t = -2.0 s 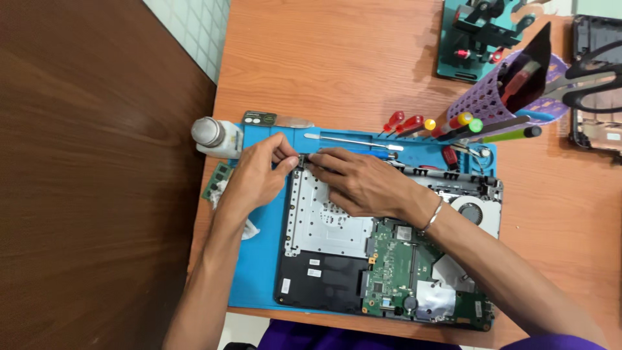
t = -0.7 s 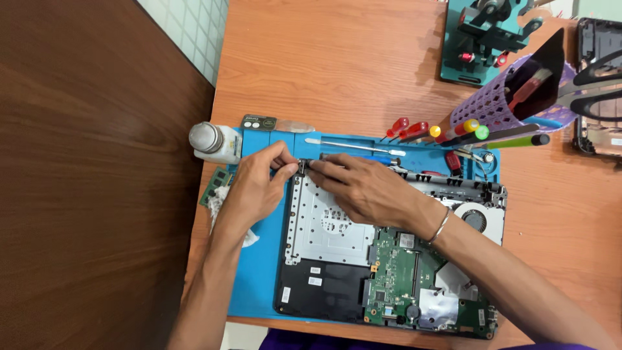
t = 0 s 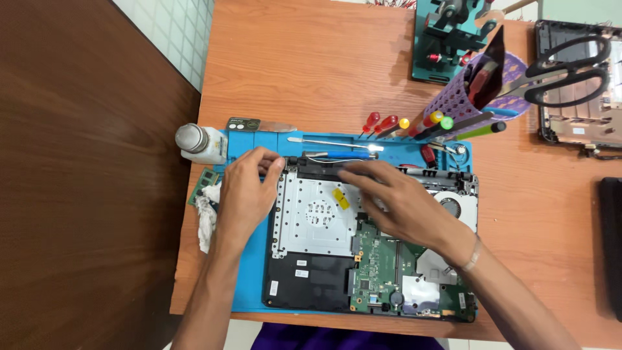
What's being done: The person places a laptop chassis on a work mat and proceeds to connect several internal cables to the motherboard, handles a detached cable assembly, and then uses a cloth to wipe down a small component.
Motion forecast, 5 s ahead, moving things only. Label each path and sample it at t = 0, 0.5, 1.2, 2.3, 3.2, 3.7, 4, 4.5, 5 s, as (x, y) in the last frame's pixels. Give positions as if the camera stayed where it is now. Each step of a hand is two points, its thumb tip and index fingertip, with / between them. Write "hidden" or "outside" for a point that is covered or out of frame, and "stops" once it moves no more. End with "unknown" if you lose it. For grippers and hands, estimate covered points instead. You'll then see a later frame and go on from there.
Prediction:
open laptop chassis with motherboard: (372, 240) (371, 246) (361, 256) (369, 260) (379, 265) (378, 264) (375, 264) (385, 261) (384, 260)
thin white antenna cable: (330, 161) (330, 161) (330, 161) (330, 161) (330, 161) (330, 161) (330, 161) (330, 161) (325, 180)
left hand: (280, 158)/(276, 157) (283, 162)/(278, 163) (278, 181)/(264, 171) (287, 187)/(276, 176) (302, 188)/(290, 178) (292, 190)/(286, 178) (290, 191)/(287, 177) (285, 186)/(287, 174) (284, 190)/(286, 175)
right hand: (361, 200)/(340, 172) (480, 222)/(482, 208) (481, 226)/(479, 205) (485, 209)/(465, 202) (486, 217)/(483, 215) (478, 215)/(489, 212) (474, 215)/(485, 211) (371, 207)/(369, 186) (327, 186)/(330, 182)

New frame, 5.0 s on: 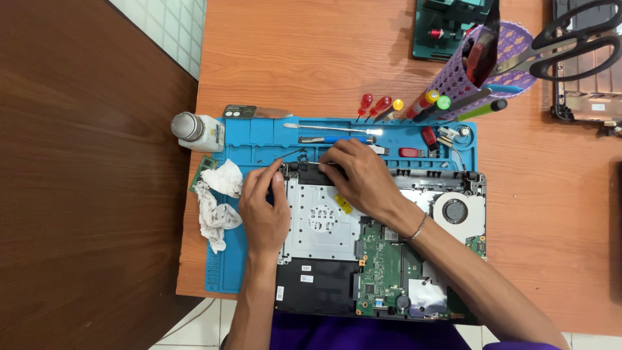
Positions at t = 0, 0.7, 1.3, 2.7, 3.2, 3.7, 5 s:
thin white antenna cable: (319, 164) (307, 173) (319, 166) (332, 184) (313, 182) (307, 174) (305, 180)
left hand: (278, 175)/(280, 160) (277, 175)/(278, 160) (278, 175)/(277, 160) (287, 184)/(299, 166) (274, 190)/(300, 170) (268, 184)/(290, 163) (265, 186)/(291, 166)
right hand: (322, 169)/(326, 166) (320, 181)/(319, 177) (334, 171)/(337, 167) (343, 192)/(346, 190) (314, 188)/(314, 174) (320, 183)/(310, 171) (320, 184)/(309, 177)

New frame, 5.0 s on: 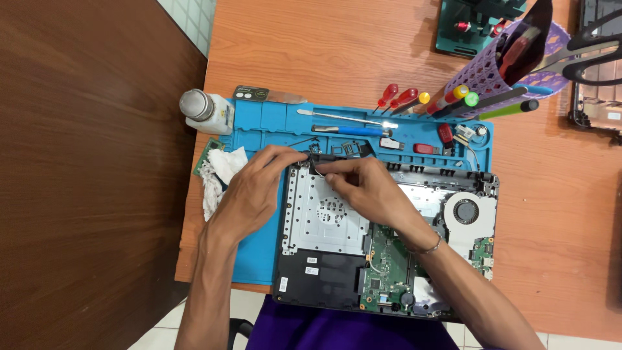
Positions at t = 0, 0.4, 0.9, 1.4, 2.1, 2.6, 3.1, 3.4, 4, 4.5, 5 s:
thin white antenna cable: (320, 173) (331, 167) (325, 172) (311, 194) (312, 193) (317, 194) (328, 179) (334, 171) (329, 172) (331, 184) (329, 181)
left hand: (273, 176)/(302, 158) (281, 176)/(310, 158) (285, 155)/(312, 153) (283, 156)/(309, 155) (273, 192)/(307, 173) (273, 199)/(305, 176) (280, 196)/(310, 174) (285, 193)/(312, 173) (288, 202)/(314, 172) (293, 211)/(315, 174) (295, 210)/(316, 176)
right hand: (330, 178)/(318, 169) (337, 166)/(328, 159) (330, 172)/(317, 168) (310, 198)/(303, 179) (322, 211)/(311, 183) (329, 212)/(315, 184) (344, 191)/(338, 181) (349, 173)/(345, 166) (345, 185)/(342, 172) (340, 203)/(337, 192) (343, 207)/(335, 185)

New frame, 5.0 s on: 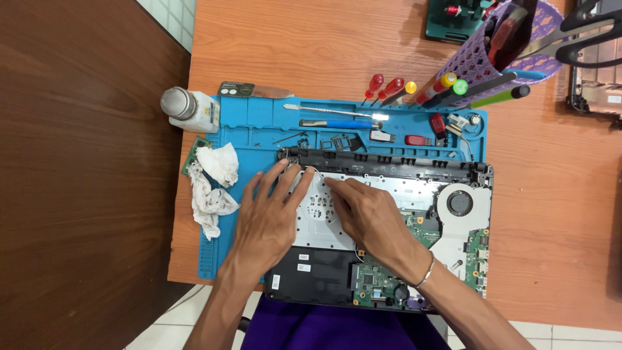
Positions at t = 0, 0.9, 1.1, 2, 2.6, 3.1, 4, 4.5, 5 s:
thin white antenna cable: (322, 175) (312, 170) (313, 164) (314, 170) (316, 169) (316, 170) (324, 168) (326, 167) (325, 174)
right hand: (337, 201)/(328, 179) (320, 170)/(324, 166) (323, 164)/(328, 159) (321, 174)/(330, 173) (322, 174)/(330, 174) (328, 184)/(325, 173) (333, 172)/(337, 168) (336, 171)/(337, 166) (340, 196)/(335, 182)

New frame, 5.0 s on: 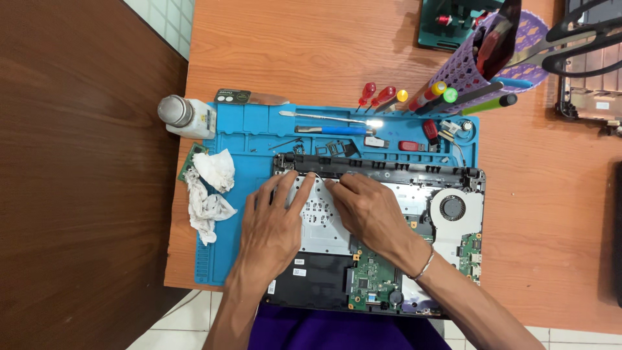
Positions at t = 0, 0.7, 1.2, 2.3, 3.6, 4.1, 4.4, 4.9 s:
thin white antenna cable: (321, 178) (326, 180) (335, 172) (338, 182) (346, 184) (345, 183) (346, 179) (347, 173)
left hand: (295, 215)/(310, 176) (297, 215)/(314, 178) (309, 215)/(319, 177) (311, 213)/(326, 178) (319, 218)/(331, 180) (320, 215)/(330, 179) (321, 215)/(331, 179) (320, 212)/(335, 178)
right hand: (336, 200)/(331, 186) (345, 207)/(331, 185) (350, 178)/(352, 171) (351, 204)/(347, 186) (360, 200)/(359, 190) (359, 204)/(357, 190) (360, 187)/(360, 177) (359, 174)/(359, 167)

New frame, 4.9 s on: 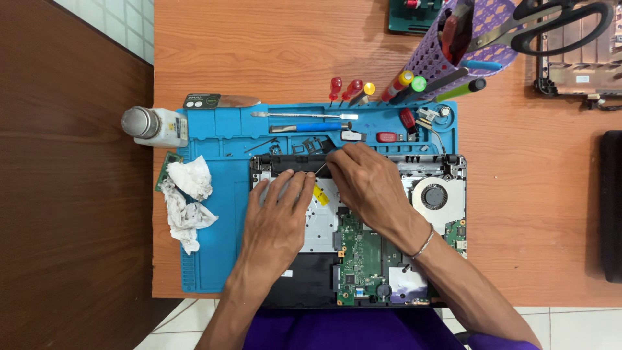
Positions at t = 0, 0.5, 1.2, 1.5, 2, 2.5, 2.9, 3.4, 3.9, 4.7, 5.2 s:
thin white antenna cable: (322, 168) (324, 172) (320, 175) (319, 174) (321, 176) (322, 182) (329, 186) (333, 181) (335, 182) stops
left hand: (298, 210)/(310, 174) (295, 209)/(311, 175) (289, 212)/(299, 178) (291, 213)/(300, 176) (295, 213)/(309, 174) (293, 208)/(313, 175) (295, 209)/(315, 177) (301, 214)/(319, 180) (306, 211)/(323, 179) (312, 214)/(329, 179) (317, 216)/(329, 178)
right hand: (333, 168)/(333, 161) (338, 179)/(337, 169) (336, 183)/(337, 179) (336, 193)/(332, 179) (335, 203)/(327, 180) (330, 211)/(325, 187) (344, 207)/(338, 191) (354, 195)/(346, 178) (344, 195)/(347, 187) (344, 188)/(348, 183) (348, 184)/(350, 180)

